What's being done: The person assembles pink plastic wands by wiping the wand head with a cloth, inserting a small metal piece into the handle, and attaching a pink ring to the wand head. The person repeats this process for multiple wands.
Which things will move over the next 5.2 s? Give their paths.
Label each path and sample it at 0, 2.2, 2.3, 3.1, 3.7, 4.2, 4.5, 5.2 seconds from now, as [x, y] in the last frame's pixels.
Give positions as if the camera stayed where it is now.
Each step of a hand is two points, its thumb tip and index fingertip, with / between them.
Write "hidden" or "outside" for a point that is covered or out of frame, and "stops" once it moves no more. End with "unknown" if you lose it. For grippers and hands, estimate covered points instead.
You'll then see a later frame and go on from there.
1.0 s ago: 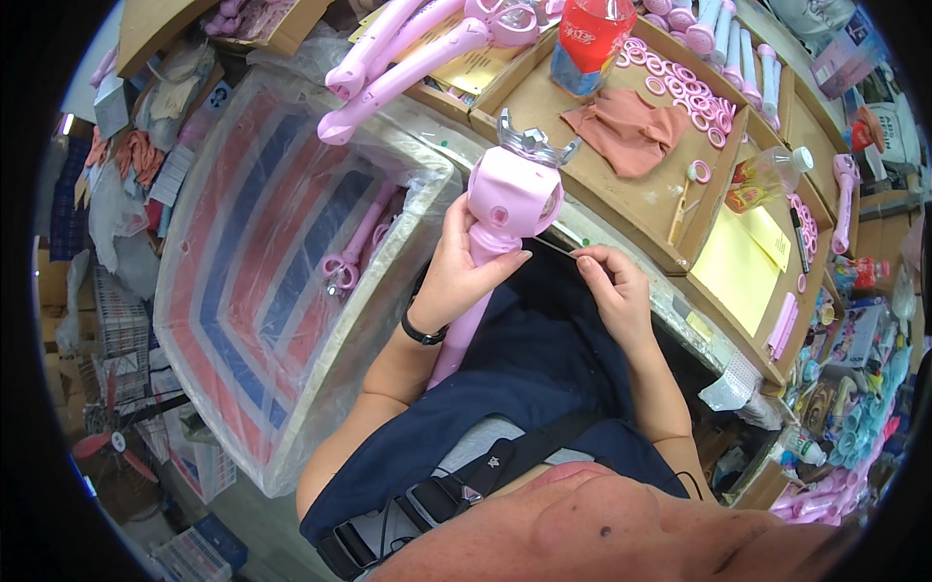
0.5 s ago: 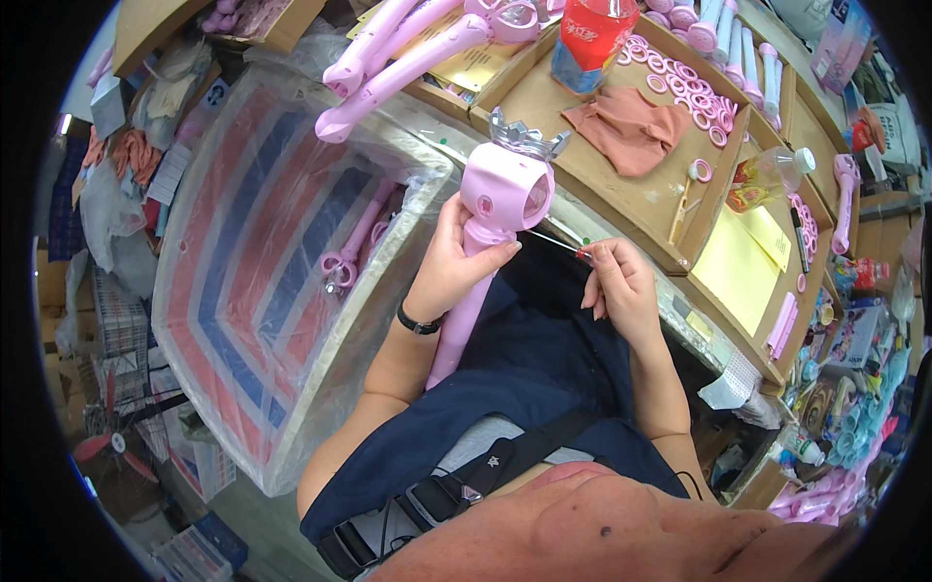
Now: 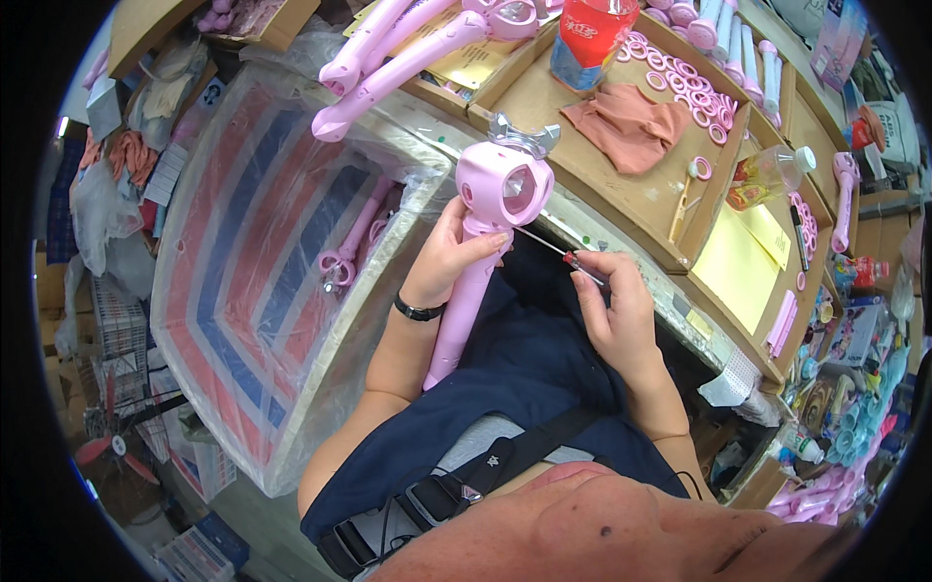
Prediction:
pink wand with silver crown: [484, 240] [489, 248] [488, 247] [463, 182] [486, 202] [507, 202] [527, 207] [516, 189]
small screwdriver: [565, 256] [577, 255] [577, 254] [575, 289] [567, 319] [608, 215] [637, 124] [573, 310]
left hand: [503, 239]/[494, 199] [508, 236]/[480, 196] [508, 235]/[479, 196] [397, 169]/[482, 139] [440, 180]/[503, 148] [526, 226]/[528, 206] [538, 242]/[544, 198] [530, 205]/[531, 164]
right hand: [574, 274]/[586, 255] [584, 268]/[590, 269] [583, 267]/[589, 268] [511, 316]/[545, 292] [511, 337]/[543, 314] [522, 307]/[553, 294] [570, 152]/[599, 144] [508, 323]/[545, 305]

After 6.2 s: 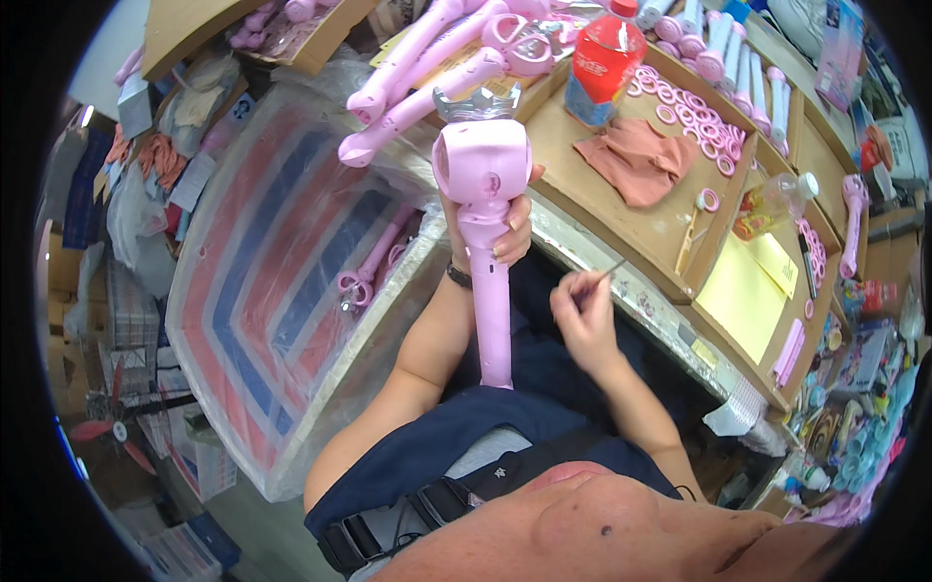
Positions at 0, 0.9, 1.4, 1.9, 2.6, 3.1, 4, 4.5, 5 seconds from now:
pink wand with silver crown: [485, 233] [523, 244] [501, 242] [503, 243] [488, 245] [499, 248] [513, 264] [523, 287] [521, 292]
small screwdriver: [600, 279] [621, 174] [621, 229] [631, 216] [592, 275] [573, 265] [588, 267] hidden hidden
left hand: [429, 175]/[541, 165] [468, 179]/[560, 209] [458, 183]/[563, 209] [437, 185]/[535, 199] [421, 196]/[509, 203] [461, 211]/[499, 193] [547, 273]/[493, 198] [544, 302]/[495, 228] [533, 312]/[509, 243]
right hand: [553, 292]/[571, 285] [559, 208]/[590, 194] [605, 242]/[597, 248] [624, 234]/[619, 225] [600, 285]/[607, 273] [589, 285]/[593, 270] [602, 264]/[594, 275] [581, 300]/[588, 302] [582, 307]/[579, 337]

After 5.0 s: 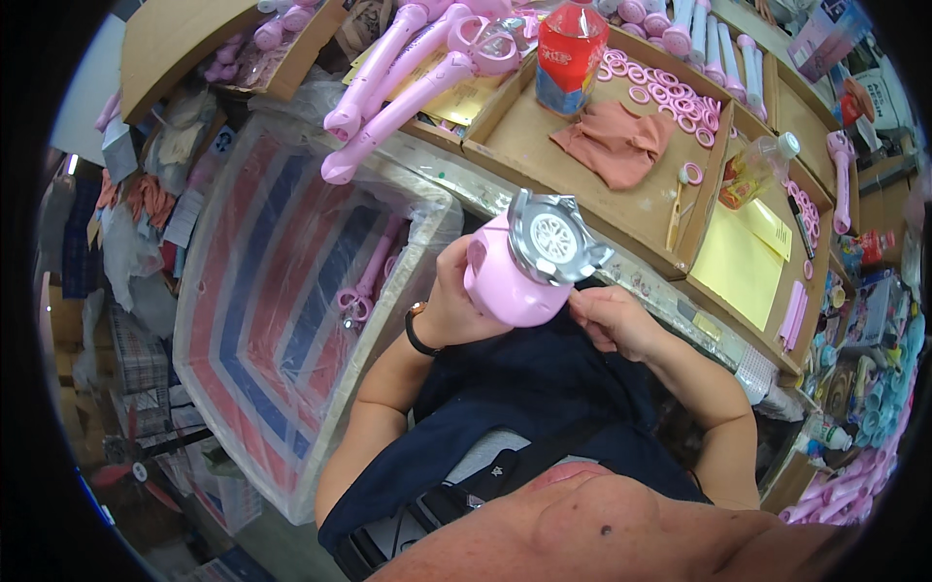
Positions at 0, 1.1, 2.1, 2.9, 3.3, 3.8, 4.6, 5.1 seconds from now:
pink wand with silver crown: [513, 287] [488, 210] [501, 229] [524, 245] [536, 257] [469, 197] [493, 214] [510, 215]
small screwdriver: hidden [562, 329] [591, 244] [592, 263] [589, 284] [595, 260] [569, 333] [572, 330]
left hand: [528, 305]/[495, 240] [494, 226]/[508, 189] [528, 241]/[493, 192] [543, 261]/[501, 203] [547, 281]/[519, 222] [462, 204]/[480, 169] [432, 192]/[507, 169] [527, 234]/[527, 197]
right hand: [576, 294]/[577, 325] [508, 352]/[538, 329] [599, 257]/[601, 238] [602, 270]/[604, 275] [603, 279]/[616, 307] [539, 324]/[567, 292] [512, 348]/[546, 326] [517, 338]/[551, 319]

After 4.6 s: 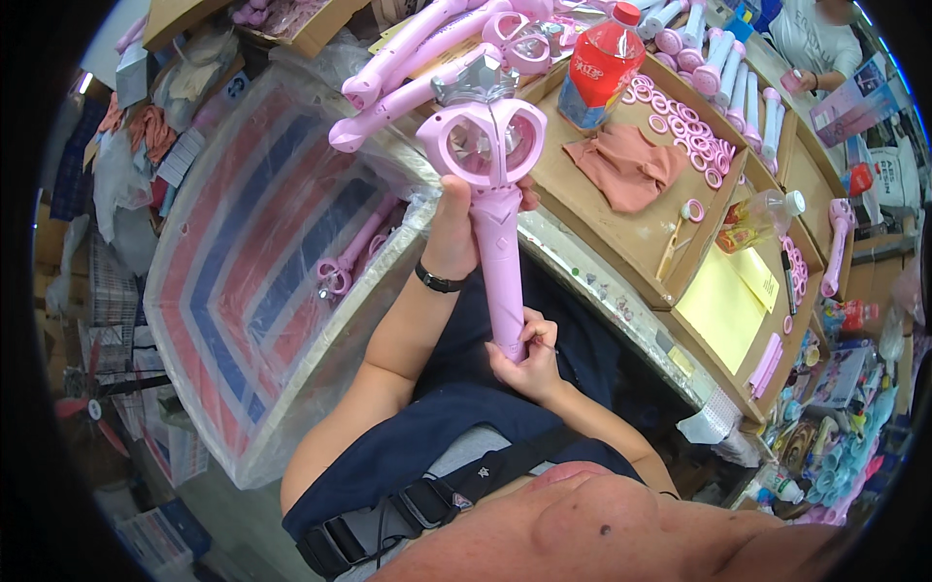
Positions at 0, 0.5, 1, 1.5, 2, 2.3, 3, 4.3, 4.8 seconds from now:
pink wand with silver crown: [495, 211] [510, 216] [503, 216] [508, 218] [513, 209] [516, 218] [524, 201] [498, 226] [484, 224]
small screwdriver: [546, 343] [549, 341] [546, 347] [548, 346] [549, 344] [548, 348] hidden [563, 342] [663, 238]
left hand: [442, 178]/[519, 169] [526, 237]/[532, 201] [513, 220]/[517, 186] [520, 236]/[529, 210] [528, 230]/[525, 189] [533, 248]/[530, 205] [549, 234]/[540, 210] [411, 194]/[518, 167] [423, 173]/[517, 168]
right hand: [486, 348]/[525, 332] [493, 339]/[530, 326] [494, 345]/[531, 331] [493, 347]/[530, 332] [494, 343]/[530, 329] [496, 344]/[531, 331] [503, 328]/[544, 314] [503, 362]/[536, 342] [656, 238]/[668, 237]

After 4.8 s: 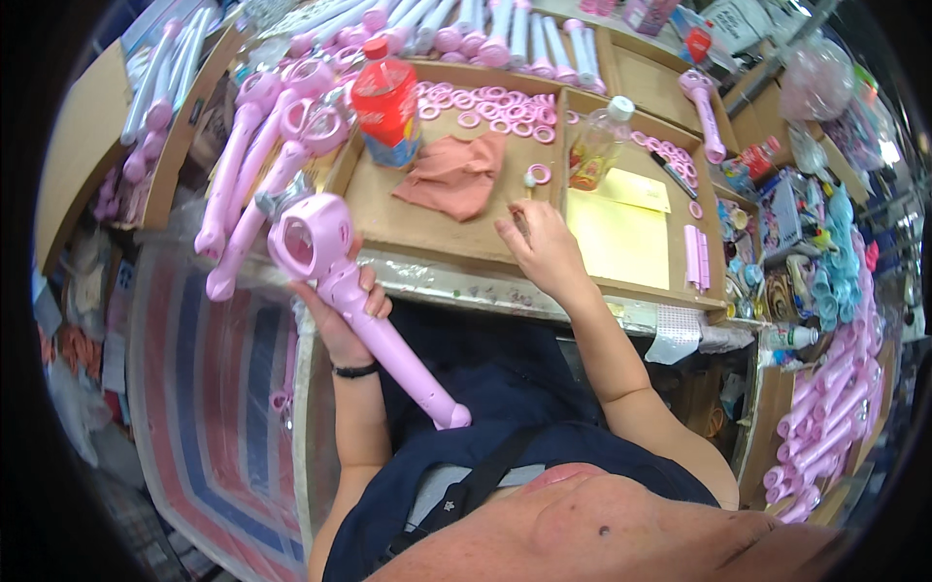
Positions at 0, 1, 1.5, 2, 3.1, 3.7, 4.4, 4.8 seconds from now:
pink wand with silver crown: [354, 301] [368, 294] [363, 300] [367, 301] [369, 305] [370, 318] stops
small screwdriver: [517, 218] [486, 206] stops
small clear printed sticker: hidden hidden hidden hidden [680, 200] [460, 281] stops
left hand: [283, 288]/[355, 238] [286, 338]/[295, 274] [293, 339]/[297, 281] [295, 339]/[302, 282] [307, 352]/[308, 284] [317, 355]/[327, 292] [316, 357]/[325, 294] [321, 363]/[327, 297]
right hand: [506, 223]/[521, 214] [647, 193]/[649, 180] [651, 187]/[651, 173] [654, 185]/[653, 173] [700, 212]/[700, 205] [484, 273]/[484, 266] [477, 275]/[478, 268] [465, 287]/[490, 258]

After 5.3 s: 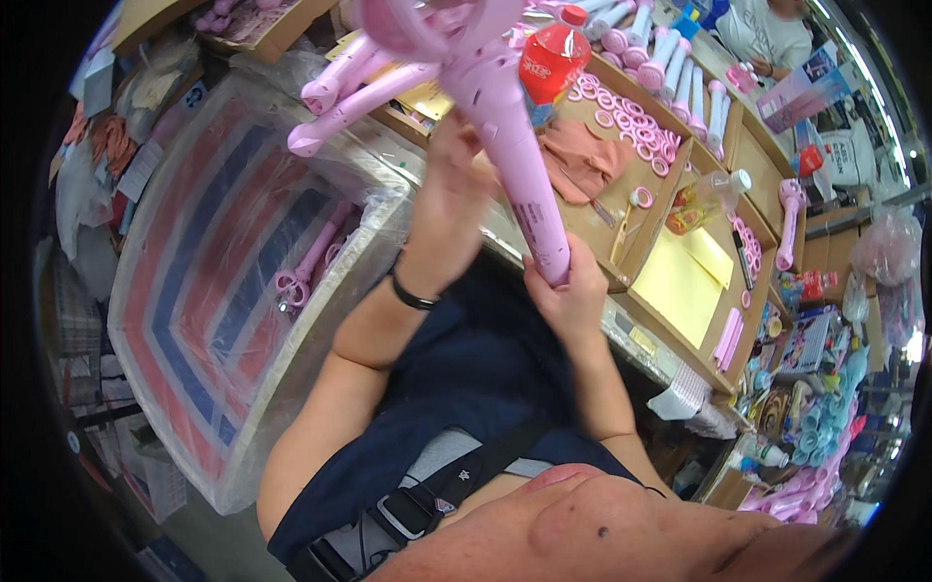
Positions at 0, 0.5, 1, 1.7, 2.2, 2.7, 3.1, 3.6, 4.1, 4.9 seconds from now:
pink wand with silver crown: [492, 95] [462, 148] [482, 191] [480, 208] [498, 214] [769, 175] [770, 183] [773, 170] stops
small clear printed sticker: [530, 214] [500, 274] [505, 285] hidden hidden hidden hidden hidden hidden hidden
clear bottle of yellow drink with white cap: [705, 202] [705, 202] [705, 202] [705, 202] [705, 202] [705, 202] [705, 202] [705, 202] [707, 170] [726, 176]
folded yellow sticker sheet: [681, 282] [681, 282] [681, 282] [681, 282] [681, 282] [681, 282] [681, 282] [681, 282] [693, 279] [677, 325]
left hand: [488, 176]/[470, 109] [492, 184]/[527, 261] [499, 212]/[506, 186] [399, 153]/[495, 138] [485, 221]/[480, 174] [547, 282]/[566, 247] [552, 306]/[563, 289] [681, 224]/[692, 163] [709, 184]/[706, 127] [641, 316]/[668, 281]
right hand: [525, 268]/[548, 237] [479, 355]/[470, 321] [486, 323]/[505, 298] [565, 346]/[516, 359] [525, 339]/[514, 314] [732, 311]/[698, 291] [755, 203]/[748, 214] [720, 257]/[736, 258] [721, 281]/[739, 272] [686, 384]/[696, 364]

